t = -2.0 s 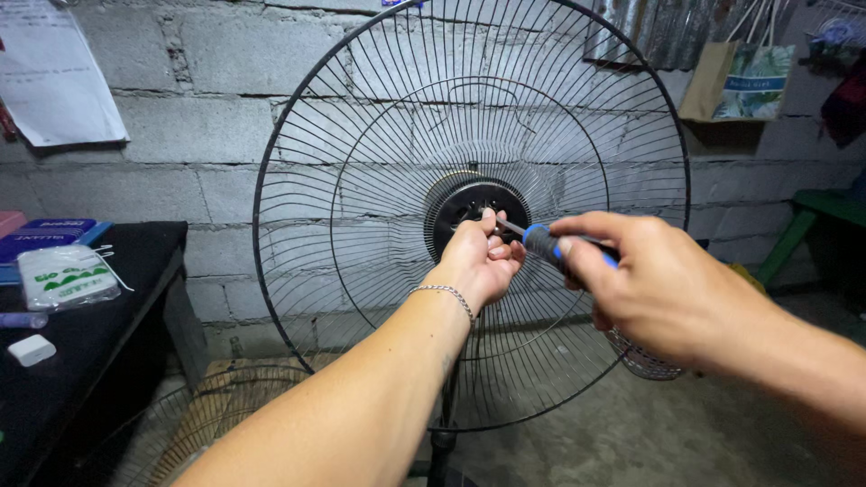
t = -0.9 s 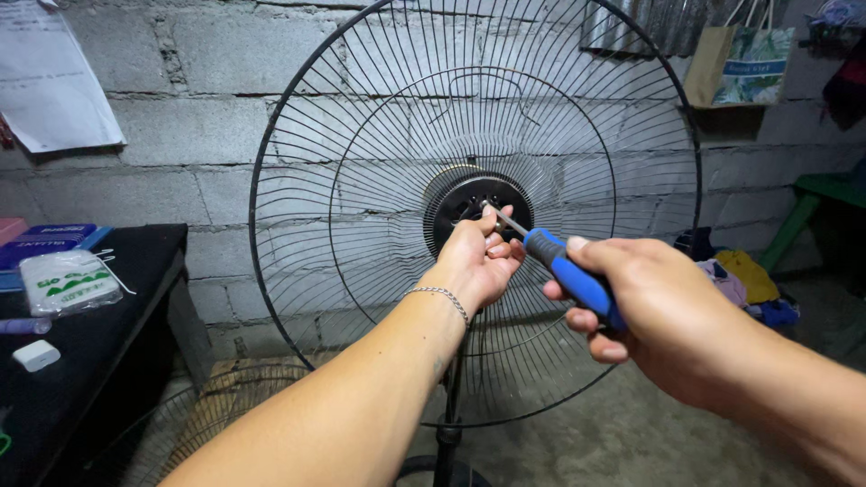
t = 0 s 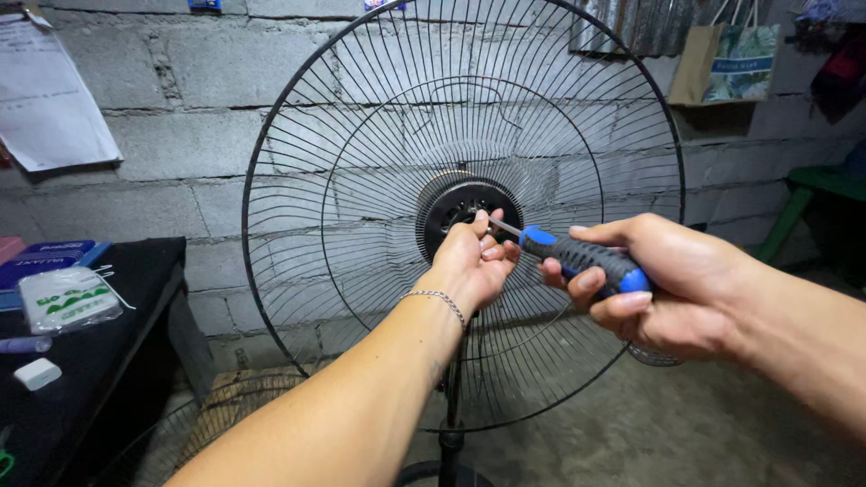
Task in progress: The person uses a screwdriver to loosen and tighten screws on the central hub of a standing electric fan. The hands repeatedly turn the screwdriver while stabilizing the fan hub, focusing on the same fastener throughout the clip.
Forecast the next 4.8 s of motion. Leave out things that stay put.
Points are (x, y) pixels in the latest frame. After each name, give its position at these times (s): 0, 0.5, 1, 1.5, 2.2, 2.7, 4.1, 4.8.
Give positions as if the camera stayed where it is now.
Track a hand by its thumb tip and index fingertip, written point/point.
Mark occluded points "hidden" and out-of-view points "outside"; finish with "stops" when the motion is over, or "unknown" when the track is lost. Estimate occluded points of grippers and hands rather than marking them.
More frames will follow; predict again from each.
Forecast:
blue and black screwdriver: (564, 253) (549, 269) (545, 260) (559, 254) (553, 250) (539, 253) (552, 269) (555, 269)
right hand: (576, 236)/(555, 267) (551, 264)/(541, 286) (558, 292)/(561, 248) (569, 231)/(537, 252) (574, 231)/(542, 253) (538, 269)/(545, 262) (554, 250)/(541, 269) (560, 247)/(544, 267)

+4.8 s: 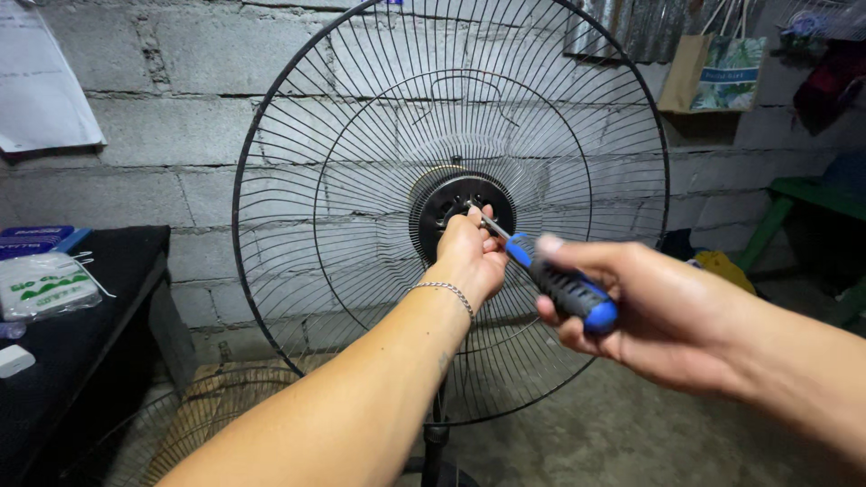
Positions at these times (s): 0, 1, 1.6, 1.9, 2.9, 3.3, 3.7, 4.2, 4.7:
blue and black screwdriver: (545, 271) (539, 262) (535, 268) (544, 264) (549, 273) (548, 274) (548, 263) (527, 257) (528, 263)
round black wire fan guard: (457, 207) (459, 209) (463, 208) (463, 209) (467, 211) (465, 211) (462, 211) (469, 210) (476, 210)
left hand: (472, 206)/(487, 208) (470, 209)/(486, 206) (473, 210)/(490, 210) (472, 210)/(494, 210) (476, 215)/(504, 221) (474, 214)/(503, 219) (470, 215)/(497, 217) (480, 226)/(493, 222) (489, 224)/(496, 222)
right hand: (551, 248)/(534, 268) (558, 250)/(535, 272) (555, 251)/(534, 268) (555, 243)/(530, 262) (539, 245)/(521, 261) (543, 244)/(529, 266) (551, 239)/(533, 260) (532, 238)/(512, 250) (493, 229)/(489, 232)

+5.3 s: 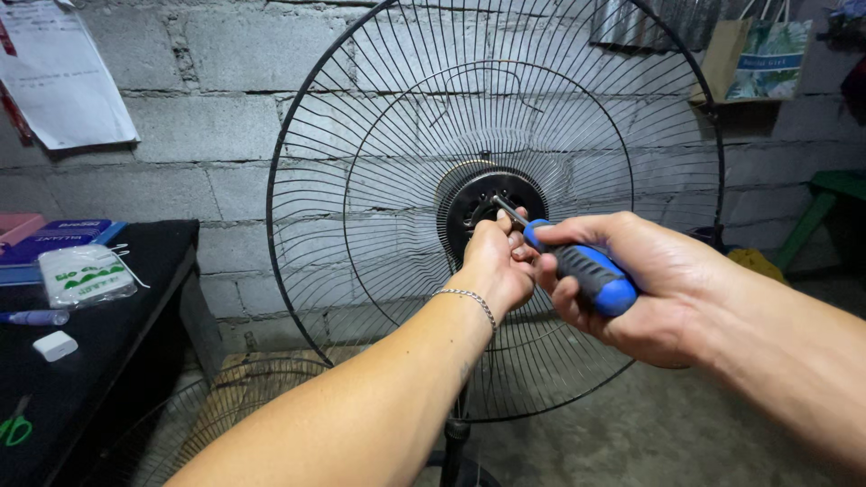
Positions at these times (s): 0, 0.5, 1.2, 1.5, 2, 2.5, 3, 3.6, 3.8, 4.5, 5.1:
blue and black screwdriver: (564, 254) (574, 256) (584, 247) (591, 249) (588, 260) (587, 257) (591, 255) (591, 252) (590, 250) (591, 245) (592, 239)
left hand: (506, 210)/(519, 211) (500, 211)/(526, 207) (516, 237)/(540, 247) (506, 210)/(538, 216) (507, 220)/(543, 238) (488, 246)/(487, 251) (466, 262)/(477, 270) (459, 421)/(447, 453) (445, 397)/(446, 416) (439, 381)/(453, 383) (433, 377)/(454, 384)
right hand: (551, 232)/(539, 246) (552, 235)/(543, 250) (578, 223)/(556, 243) (571, 216)/(557, 234) (583, 234)/(558, 248) (581, 232)/(561, 245) (586, 231)/(565, 245) (585, 228)/(566, 241) (585, 226)/(565, 240) (589, 222)/(566, 235) (581, 232)/(585, 236)

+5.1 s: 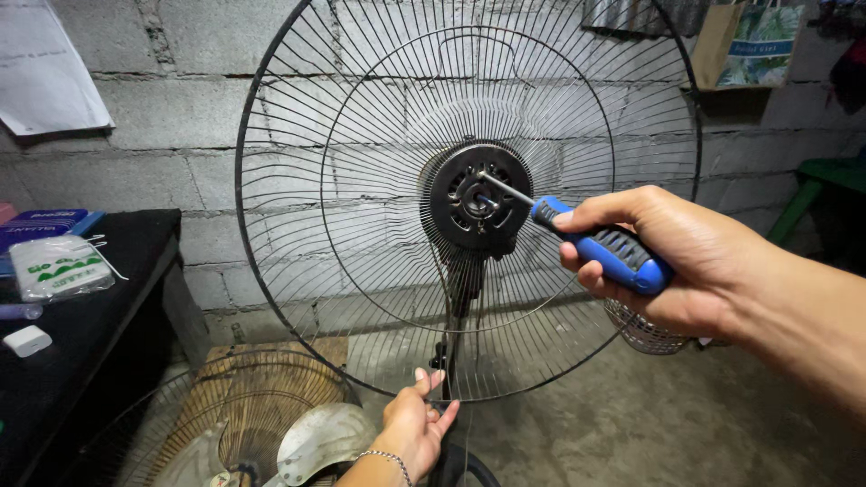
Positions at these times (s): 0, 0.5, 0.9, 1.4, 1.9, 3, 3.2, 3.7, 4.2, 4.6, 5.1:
blue and black screwdriver: (578, 230) (574, 235) (580, 229) (575, 181) (578, 173) (571, 142) (565, 144) (556, 142) (558, 110) (555, 108) (548, 119)
left hand: (420, 369)/(441, 376) (420, 371)/(440, 374) (425, 365)/(439, 371) (428, 365)/(438, 368) (417, 360)/(436, 367) (413, 359)/(436, 368) (414, 360)/(434, 367) (410, 354)/(430, 361) (404, 353)/(421, 360) (399, 356)/(409, 359) (394, 349)/(405, 356)
right hand: (567, 222)/(572, 227) (575, 209)/(553, 229) (583, 210)/(566, 232) (592, 197)/(603, 172) (605, 196)/(608, 161) (615, 149)/(624, 118) (566, 137)/(587, 79) (568, 167)/(601, 93) (568, 91)/(616, 48) (542, 94)/(608, 16) (553, 99)/(613, 64)

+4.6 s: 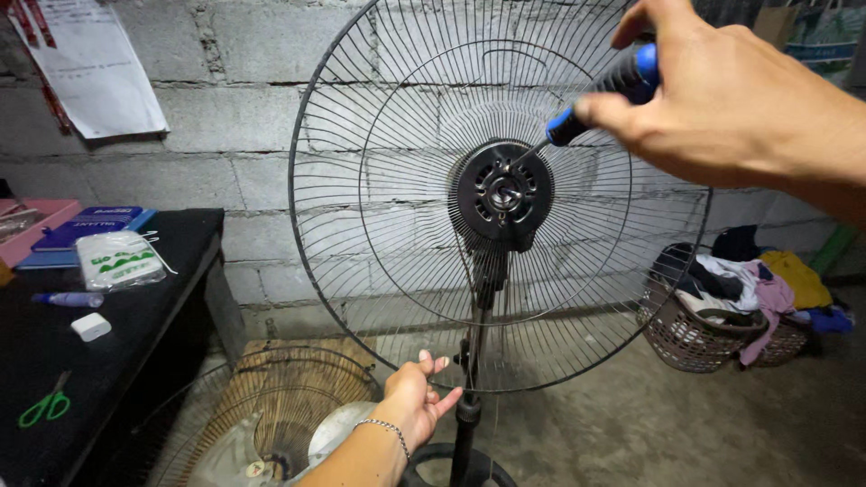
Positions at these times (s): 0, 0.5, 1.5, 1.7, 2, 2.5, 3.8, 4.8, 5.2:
blue and black screwdriver: (585, 111) (578, 122) (584, 122) (592, 129) (592, 151) (598, 202) (600, 235) (606, 254) (616, 227)
round black wire fan guard: (502, 185) (501, 184) (522, 196) (510, 195) (510, 196) (515, 199) (511, 202) stops
left hand: (425, 354)/(435, 358) (421, 347)/(431, 355) (411, 357)/(423, 365) (410, 362)/(416, 360) (412, 359)/(419, 360) (410, 363)/(417, 366) (430, 379)/(437, 388) (431, 375)/(445, 376) (430, 377)/(435, 377)
right hand: (572, 98)/(638, 23) (583, 102)/(643, 69) (578, 88)/(615, 80) (609, 83)/(622, 76) (612, 130)/(697, 137) (607, 197)/(611, 215) (622, 218)/(601, 256) (635, 243)/(623, 283) (634, 217)/(635, 250)

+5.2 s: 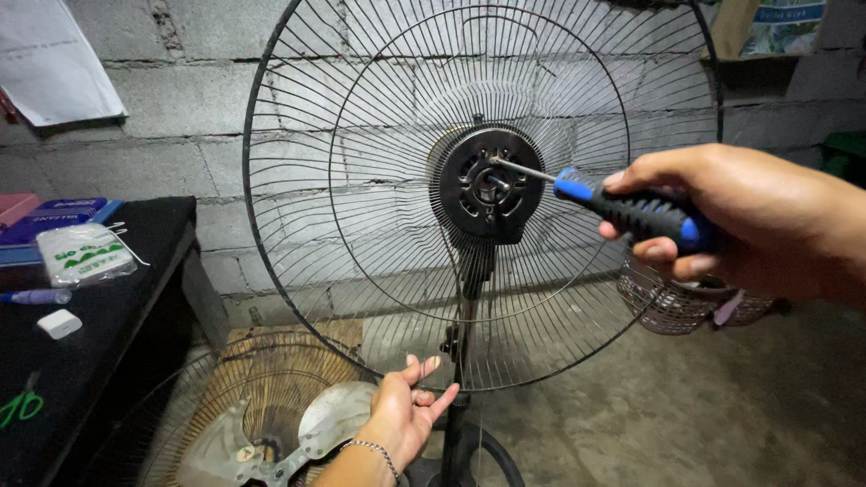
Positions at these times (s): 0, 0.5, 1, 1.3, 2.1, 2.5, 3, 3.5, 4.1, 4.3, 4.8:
blue and black screwdriver: (602, 199) (608, 192) (612, 190) (609, 190) (585, 132) (580, 110) (580, 112) (581, 103) (566, 104) (567, 107) (577, 116)
right hand: (621, 187)/(622, 223) (626, 175)/(625, 206) (626, 172)/(625, 212) (626, 173)/(624, 209) (596, 147)/(594, 98) (560, 115)/(585, 66) (570, 99)/(591, 59) (597, 78)/(670, 78) (571, 109)/(641, 62) (560, 110)/(631, 65) (577, 125)/(649, 93)

